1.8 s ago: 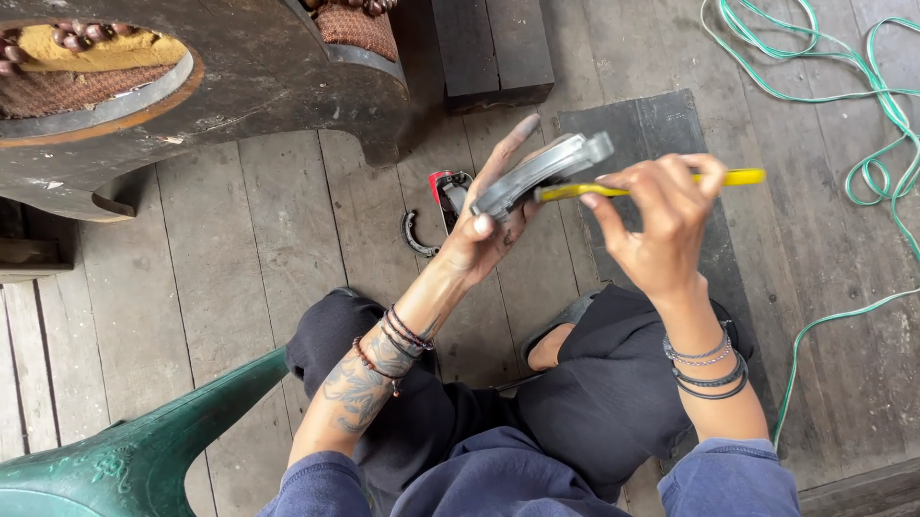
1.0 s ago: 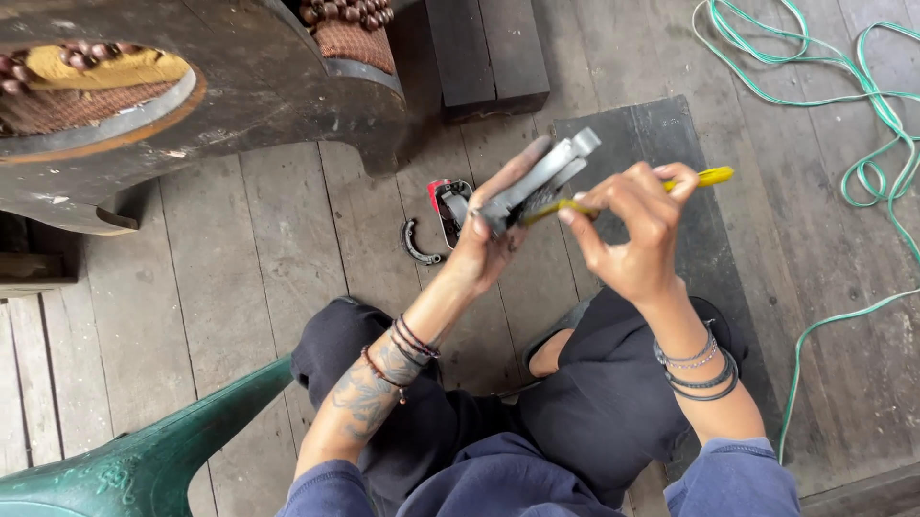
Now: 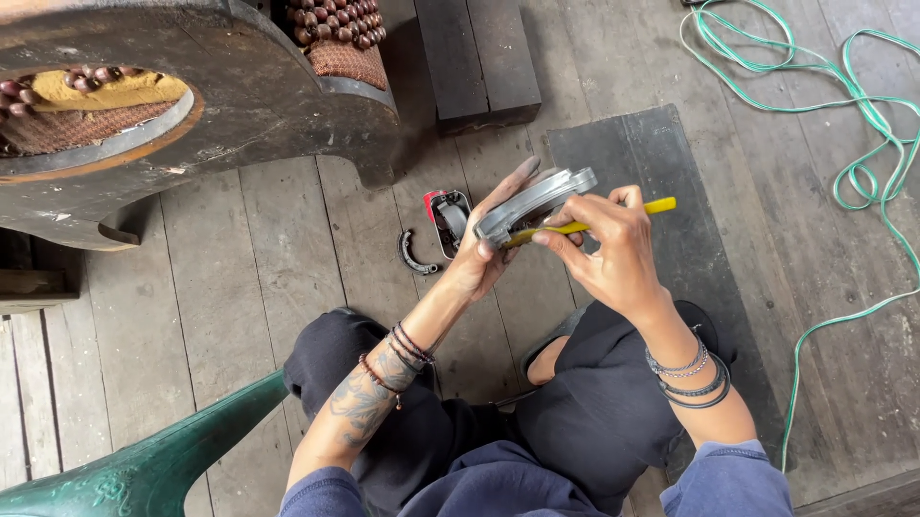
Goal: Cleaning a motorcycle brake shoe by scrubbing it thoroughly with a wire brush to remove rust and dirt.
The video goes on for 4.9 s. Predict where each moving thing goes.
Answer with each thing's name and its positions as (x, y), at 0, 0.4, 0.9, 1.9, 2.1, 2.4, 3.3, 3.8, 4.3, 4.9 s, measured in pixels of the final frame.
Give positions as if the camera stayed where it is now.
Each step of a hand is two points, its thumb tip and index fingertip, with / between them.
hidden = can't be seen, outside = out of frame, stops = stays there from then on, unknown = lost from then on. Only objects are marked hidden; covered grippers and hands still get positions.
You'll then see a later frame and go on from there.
curved silver brake shoe: (533, 198) (527, 195) (528, 219) (523, 194) (520, 192) (518, 188) (525, 204) (512, 191) (498, 194) (517, 191)
yellow-handled wire brush: (586, 224) (592, 219) (640, 192) (592, 219) (593, 214) (606, 208) (579, 226) (604, 209) (664, 193) (629, 203)
left hand: (473, 255)/(535, 164) (462, 251)/(526, 164) (427, 233)/(552, 170) (470, 258)/(519, 155) (463, 251)/(521, 153) (473, 265)/(517, 152) (463, 254)/(525, 156) (440, 239)/(512, 154) (399, 231)/(507, 145) (490, 255)/(511, 151)
right hand: (535, 228)/(553, 226) (536, 225)/(557, 222) (634, 189)/(631, 190) (541, 224)/(551, 221) (539, 221)/(548, 221) (545, 222)/(554, 222) (528, 231)/(540, 233) (544, 208)/(556, 214) (611, 175)/(625, 181) (570, 202)/(579, 201)

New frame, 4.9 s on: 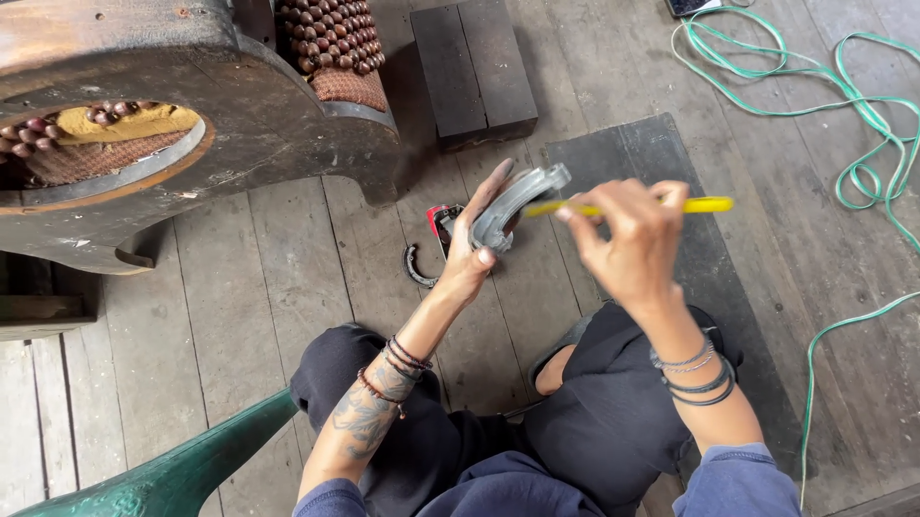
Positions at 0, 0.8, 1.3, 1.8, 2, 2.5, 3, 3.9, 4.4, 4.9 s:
curved silver brake shoe: (513, 200) (506, 199) (511, 205) (503, 208) (495, 197) (494, 198) (499, 211) (497, 205) stops
yellow-handled wire brush: (621, 207) (627, 197) (569, 220) (556, 229) (555, 224) (552, 221) (543, 233) (551, 221) (558, 216) (567, 202)
left hand: (489, 261)/(507, 162) (449, 219)/(497, 165) (462, 231)/(496, 169) (459, 245)/(487, 160) (449, 238)/(480, 158) (442, 236)/(481, 159) (439, 235)/(492, 165) (478, 260)/(483, 154) (486, 264)/(486, 156) (483, 269)/(481, 155)
right hand: (565, 209)/(573, 207) (569, 198)/(581, 199) (531, 227)/(541, 224) (519, 235)/(531, 231) (517, 234)/(529, 231) (516, 233)/(529, 231) (506, 236)/(522, 234) (508, 232)/(526, 227) (517, 230)/(531, 224) (517, 226)/(533, 219)

